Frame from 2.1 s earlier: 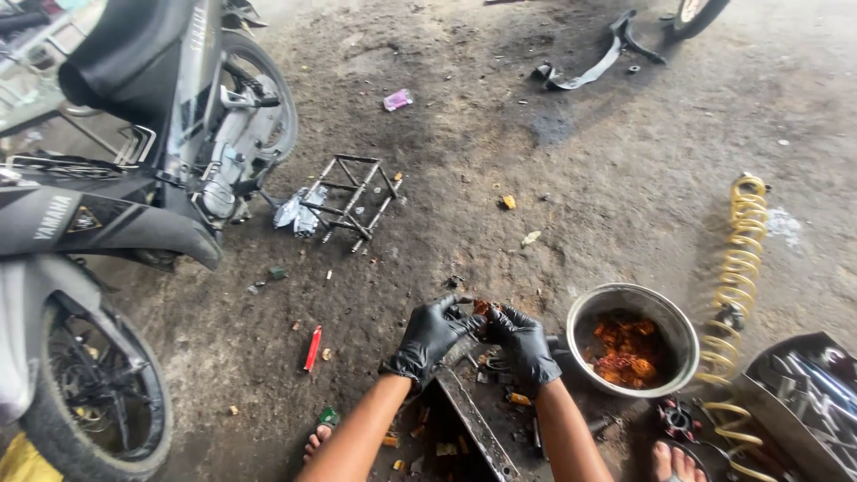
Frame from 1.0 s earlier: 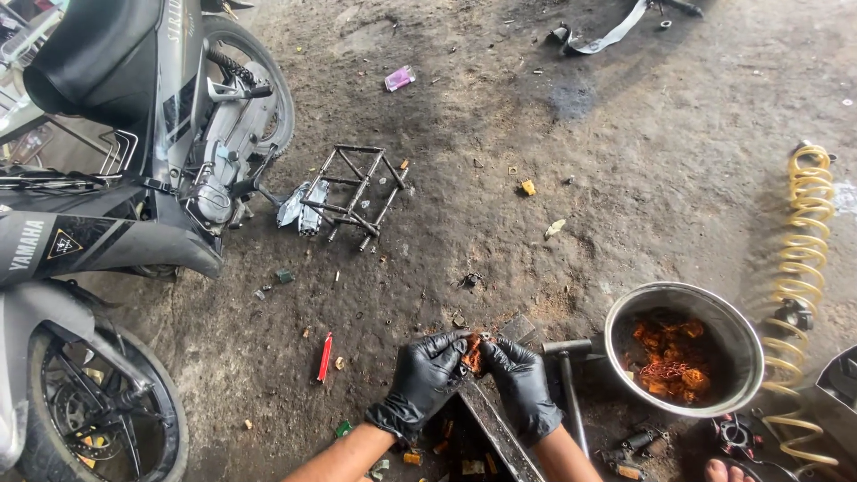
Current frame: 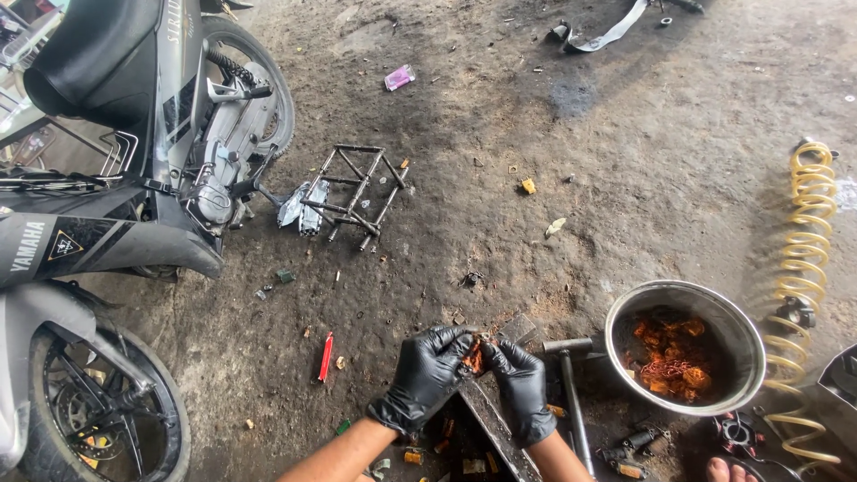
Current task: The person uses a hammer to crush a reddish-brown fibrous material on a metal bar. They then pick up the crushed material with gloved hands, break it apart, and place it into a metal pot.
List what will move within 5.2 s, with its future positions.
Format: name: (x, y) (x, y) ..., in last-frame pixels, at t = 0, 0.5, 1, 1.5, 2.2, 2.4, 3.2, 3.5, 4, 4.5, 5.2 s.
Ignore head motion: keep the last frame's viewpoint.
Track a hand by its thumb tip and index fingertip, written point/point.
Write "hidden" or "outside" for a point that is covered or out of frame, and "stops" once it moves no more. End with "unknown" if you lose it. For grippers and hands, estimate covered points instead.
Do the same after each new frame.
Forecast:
reddish-brown copper wire bundle on a small metal core: (474, 356) (483, 340) (477, 351) (480, 347) (479, 351) (479, 355) (473, 365) (476, 349) (475, 353) (473, 346) (481, 351)
left hand: (468, 341)/(473, 329) (473, 347)/(478, 324) (462, 341)/(472, 325) (466, 346)/(472, 329) (467, 355)/(477, 330) (458, 365)/(475, 340) (462, 360)/(465, 350) (467, 355)/(459, 320) (464, 359)/(464, 338) (455, 351)/(459, 331) (473, 351)/(472, 341)

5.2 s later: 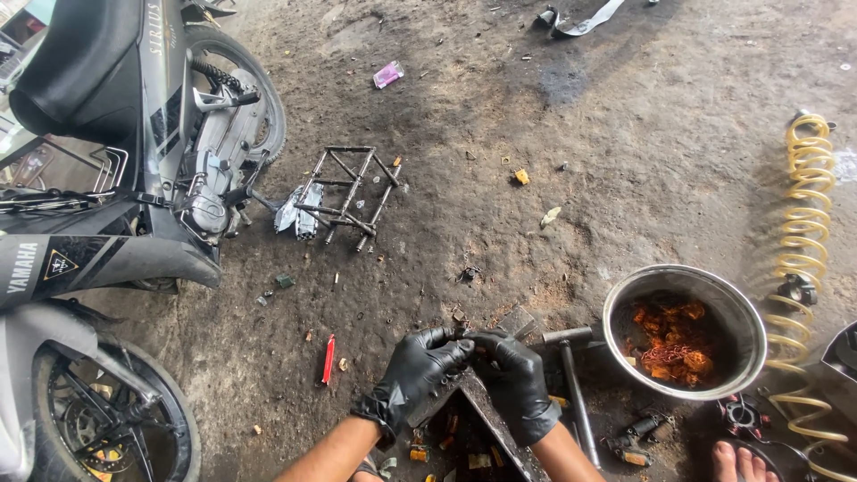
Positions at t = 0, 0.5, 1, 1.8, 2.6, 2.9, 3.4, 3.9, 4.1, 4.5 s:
reddish-brown copper wire bundle on a small metal core: (474, 349) (466, 346) (468, 346) (465, 348) (463, 360) (464, 364) (463, 363) (461, 351) (461, 350) (473, 354)
left hand: (466, 350)/(466, 340) (469, 366)/(455, 310) (466, 353)/(451, 318) (448, 341)/(449, 327) (453, 349)/(454, 343) (449, 352)/(451, 340) (451, 349)/(455, 335) (447, 337)/(442, 321) (450, 344)/(453, 329) (460, 364)/(455, 337)

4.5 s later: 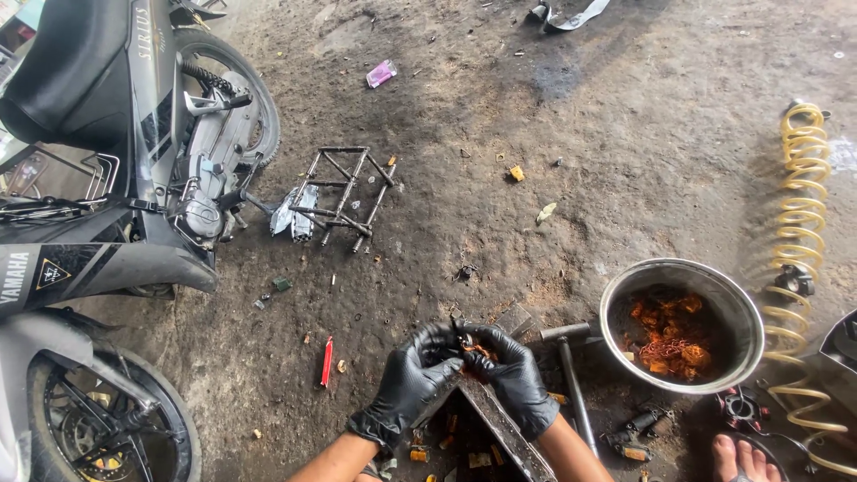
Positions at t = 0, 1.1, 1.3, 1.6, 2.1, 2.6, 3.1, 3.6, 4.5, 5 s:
reddish-brown copper wire bundle on a small metal core: (473, 353) (482, 357) (478, 358) (471, 369) (467, 361) (467, 372) (469, 362) (475, 368) (471, 347) (466, 362)
left hand: (460, 363)/(454, 337) (480, 383)/(461, 319) (474, 387)/(461, 331) (471, 395)/(445, 342) (464, 386)/(444, 334) (476, 398)/(450, 350) (479, 377)/(455, 359) (456, 368)/(451, 359) (450, 355)/(446, 345) (447, 359)/(442, 359)
right hand: (468, 357)/(464, 329) (482, 348)/(481, 336) (482, 360)/(473, 342) (463, 373)/(468, 360) (459, 366)/(456, 343) (464, 371)/(463, 358) (474, 365)/(480, 343) (474, 362)/(471, 347) (463, 360)/(459, 351) (463, 363)/(456, 353)

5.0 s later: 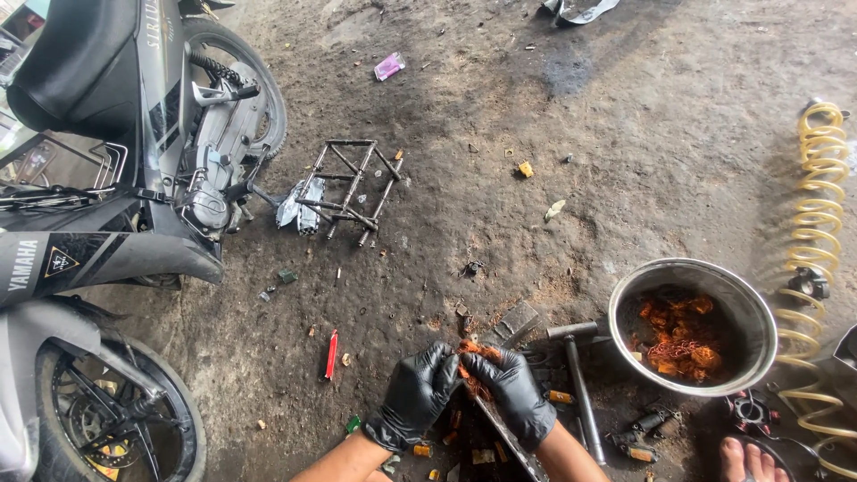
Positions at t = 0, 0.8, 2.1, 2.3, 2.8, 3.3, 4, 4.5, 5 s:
left hand: (454, 359)/(449, 358) (463, 359)/(454, 366) (468, 363)/(473, 365) (456, 353)/(472, 368) (458, 359)/(467, 369) (471, 385)/(470, 329) (470, 378)/(460, 336) (446, 352)/(438, 331) (447, 356)/(438, 327)
right hand: (470, 362)/(463, 352) (476, 367)/(472, 343) (482, 354)/(478, 342) (481, 356)/(477, 345) (477, 364)/(474, 351) (474, 371)/(470, 357) (475, 350)/(456, 350) (492, 342)/(488, 337) (507, 333)/(489, 339)

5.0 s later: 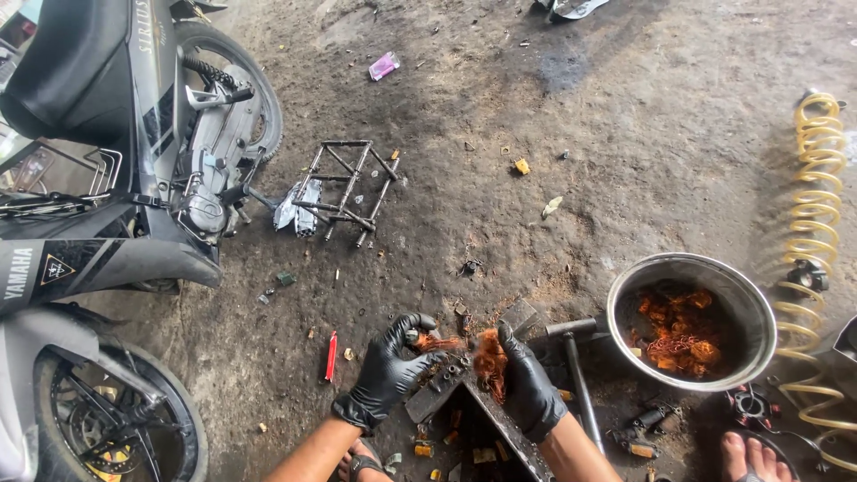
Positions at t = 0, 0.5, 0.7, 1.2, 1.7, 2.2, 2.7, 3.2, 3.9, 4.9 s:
left hand: (440, 354)/(430, 326) (457, 369)/(454, 340) (451, 359)/(462, 347) (448, 355)/(445, 349) (450, 360)/(455, 368) (450, 359)/(453, 362) (444, 360)/(449, 368) (444, 368)/(446, 363) (448, 360)/(442, 338) (444, 354)/(440, 348)
right hand: (500, 330)/(483, 336) (482, 343)/(470, 346) (474, 350)/(472, 345) (471, 353)/(472, 347) (481, 349)/(463, 348) (471, 372)/(466, 368) (464, 369)/(458, 359) (461, 367)/(459, 366) (469, 358)/(467, 346) (463, 361)/(461, 346)

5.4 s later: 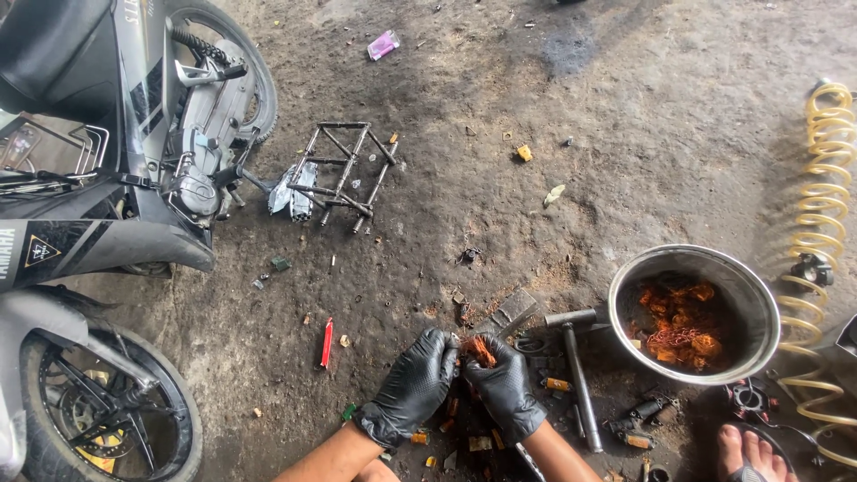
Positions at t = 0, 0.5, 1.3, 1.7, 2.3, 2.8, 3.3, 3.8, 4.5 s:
left hand: (452, 349)/(449, 350) (448, 357)/(445, 352) (451, 357)/(449, 353) (448, 350)/(447, 348) (458, 371)/(462, 334) (447, 362)/(454, 331) (433, 346)/(437, 324) (458, 369)/(463, 326) (454, 372)/(465, 333)
right hand: (464, 360)/(461, 344) (460, 366)/(456, 349) (462, 366)/(457, 350) (468, 353)/(466, 350) (470, 358)/(469, 343) (469, 350)/(472, 341) (481, 378)/(476, 360) (471, 350)/(469, 344) (479, 355)/(476, 345)

